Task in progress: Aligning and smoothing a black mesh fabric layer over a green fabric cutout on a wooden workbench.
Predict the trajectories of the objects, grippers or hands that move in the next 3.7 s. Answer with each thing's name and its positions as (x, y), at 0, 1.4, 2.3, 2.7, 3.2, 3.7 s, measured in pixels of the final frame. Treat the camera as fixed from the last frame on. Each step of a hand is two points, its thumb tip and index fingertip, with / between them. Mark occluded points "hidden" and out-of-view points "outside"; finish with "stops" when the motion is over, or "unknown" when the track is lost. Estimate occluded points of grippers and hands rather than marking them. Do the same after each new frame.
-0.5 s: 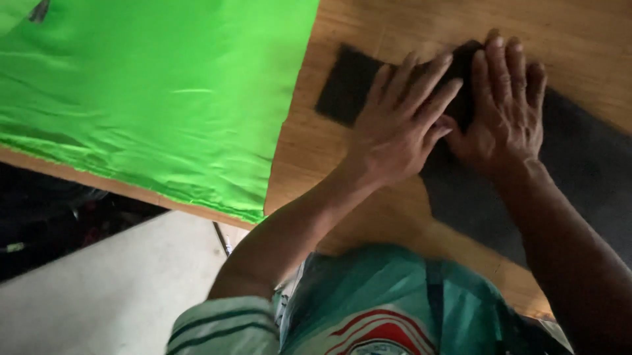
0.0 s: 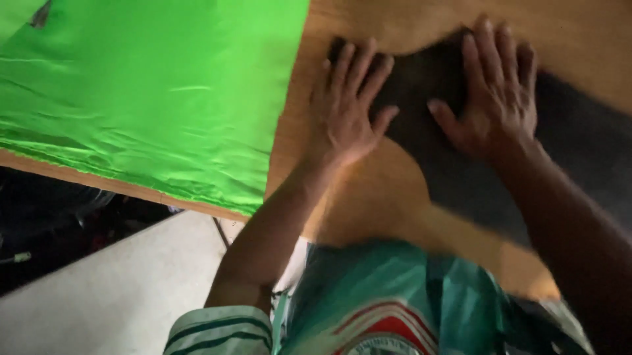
black mesh fabric piece: (548, 163) (565, 167) (529, 152) (551, 166) (543, 166) (530, 146)
left hand: (395, 108)/(390, 53) (467, 36)/(465, 15) (453, 27)/(458, 23) (448, 37)/(457, 28) (462, 39)/(463, 38) unknown
right hand: (431, 102)/(469, 32) (455, 99)/(512, 25) (583, 161)/outside (620, 175)/outside (519, 214)/(571, 166) (493, 212)/(529, 169)

